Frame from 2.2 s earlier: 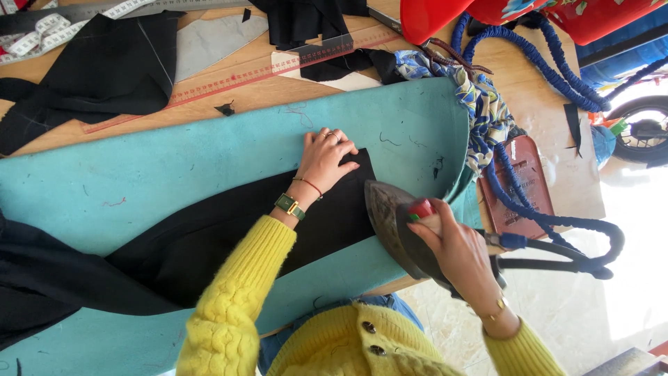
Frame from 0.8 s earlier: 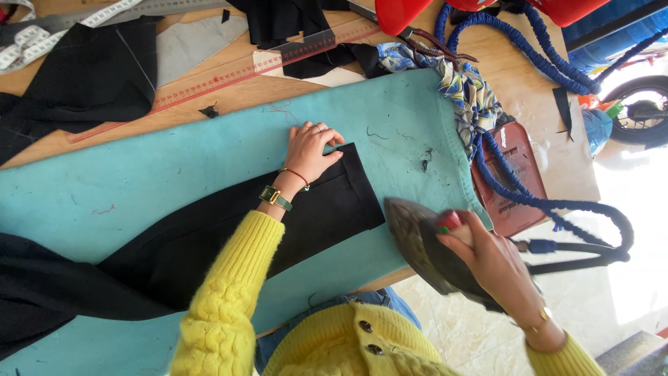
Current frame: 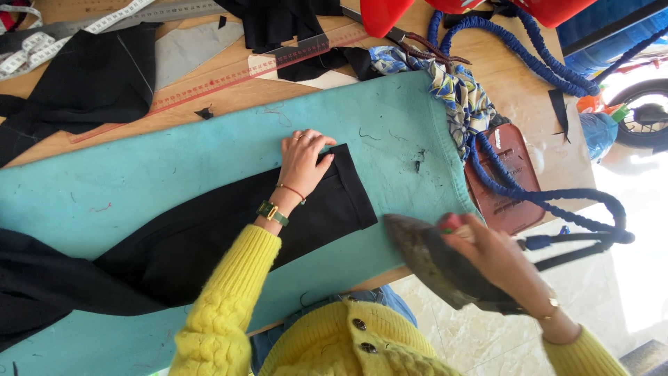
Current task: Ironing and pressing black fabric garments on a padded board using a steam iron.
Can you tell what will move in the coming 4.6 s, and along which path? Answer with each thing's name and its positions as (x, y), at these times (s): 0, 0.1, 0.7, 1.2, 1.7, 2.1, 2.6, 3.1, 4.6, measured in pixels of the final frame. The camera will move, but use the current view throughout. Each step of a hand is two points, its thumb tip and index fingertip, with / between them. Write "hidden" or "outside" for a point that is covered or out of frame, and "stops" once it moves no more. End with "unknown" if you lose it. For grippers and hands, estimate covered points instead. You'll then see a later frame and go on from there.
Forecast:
steam iron with red handle: (449, 259) (480, 263) (521, 213) (525, 220) (525, 220) (525, 220) (525, 220) (525, 220) (438, 235)
left hand: (331, 158)/(333, 146) (330, 160)/(333, 152) (326, 196)/(322, 183) (208, 244)/(196, 229) (135, 224)/(139, 227) (181, 285)/(178, 291) (324, 237)/(329, 218) (358, 201)/(349, 182) (351, 184)/(351, 175)
right hand: (440, 243)/(455, 226) (487, 237)/(490, 236) (532, 194)/(563, 166) (358, 184)/(358, 173) (362, 150)/(358, 152) (373, 221)/(374, 223) (344, 267)/(342, 236) (346, 273)/(345, 241) (440, 241)/(452, 217)

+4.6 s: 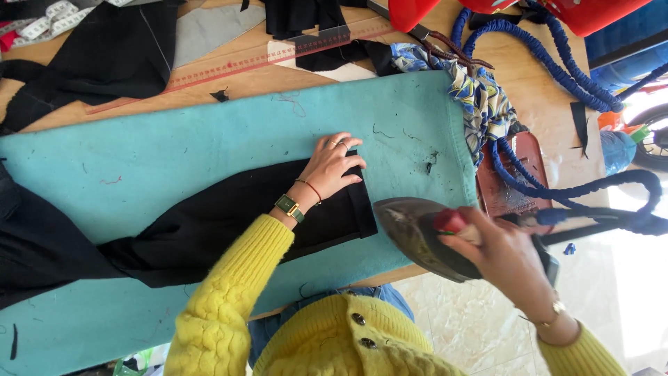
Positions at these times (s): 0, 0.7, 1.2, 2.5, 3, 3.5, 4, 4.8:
steam iron with red handle: (444, 238) (410, 218) (415, 219) (411, 214) (480, 246) (540, 220) (530, 207) (508, 219)
black trousers: (151, 245) (151, 245) (151, 245) (151, 245) (151, 245) (151, 245) (153, 256) (43, 276)
left hand: (359, 179)/(360, 171) (359, 166)/(355, 162) (359, 165)/(355, 161) (354, 160)/(352, 150) (351, 167)/(352, 158) (365, 234)/(366, 227) (287, 216)/(292, 203) (277, 281)/(281, 265)
right hand: (445, 244)/(460, 221) (402, 226)/(412, 211) (407, 225)/(421, 211) (403, 224)/(419, 205) (481, 232)/(489, 222) (556, 196)/(563, 203) (550, 181)/(560, 180) (392, 176)/(364, 170)

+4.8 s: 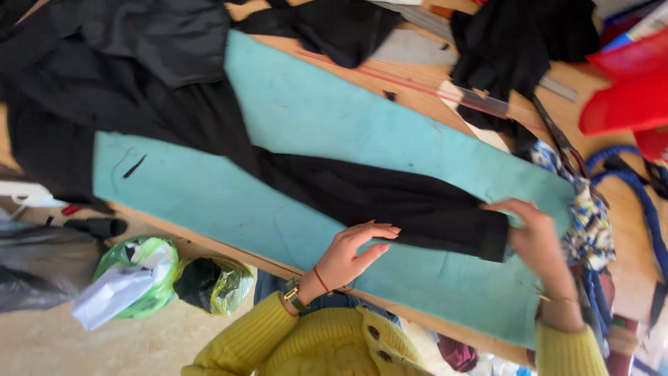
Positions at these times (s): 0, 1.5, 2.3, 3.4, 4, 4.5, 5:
black trousers: (224, 131) (231, 154) (294, 129) (319, 126) stops
wide wooden drawer: (198, 242) (198, 242) (198, 242) (198, 242) (198, 242) (168, 213) (112, 237)
left hand: (386, 246)/(396, 236) (128, 81)/(99, 56) (194, 122)/(181, 99) (231, 53)/outside (218, 258)/(201, 256) (166, 231)/(164, 221) (195, 243)/(162, 230)
right hand: (504, 231)/(485, 212) (445, 246)/(456, 226) (492, 168)/(510, 145) (406, 293)/(408, 274) (389, 284)/(390, 267) (385, 275)/(385, 262) (363, 289)/(371, 270)

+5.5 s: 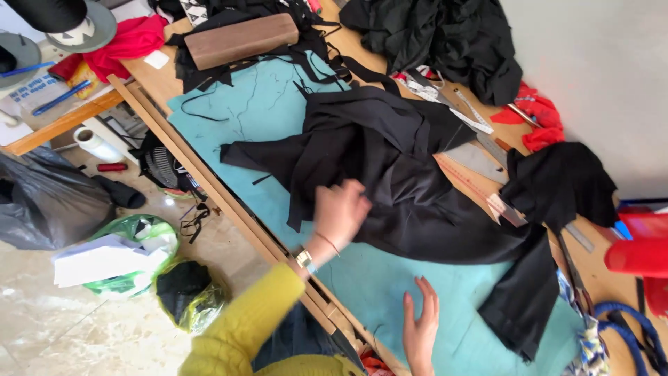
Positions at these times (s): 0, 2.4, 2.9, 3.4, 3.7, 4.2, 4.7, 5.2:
black trousers: (391, 183) (379, 187) (396, 164) (385, 177) (373, 171) (378, 172) (373, 191) (363, 202)
brown padded pressing board: hidden outside (239, 57) (238, 189) (268, 176) (271, 164) hidden hidden
left hand: (367, 203)/(360, 193) outside unknown
right hand: (409, 295)/(417, 278) (381, 192)/(393, 178) (377, 160)/(381, 159) (374, 172)/(377, 174) (321, 177)/(317, 178) (329, 196)/(326, 163) (291, 190)/(305, 165) (395, 248)/(408, 239)

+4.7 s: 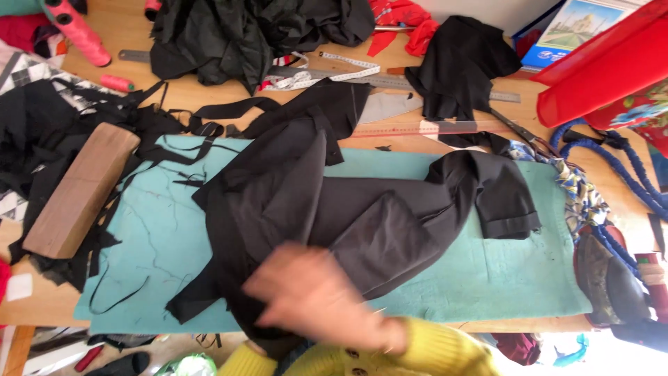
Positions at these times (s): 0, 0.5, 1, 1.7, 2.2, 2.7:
left hand: (265, 255)/(279, 259) (221, 284)/(246, 282) (236, 280)/(246, 268) (378, 283)/(365, 259) (394, 295)/(381, 272) (361, 285)/(336, 258)
right hand: (269, 309)/(261, 279) (390, 250)/(394, 234) (450, 230)/(441, 200) (457, 216)/(453, 204) (432, 231)/(429, 210) (448, 208)/(453, 209)

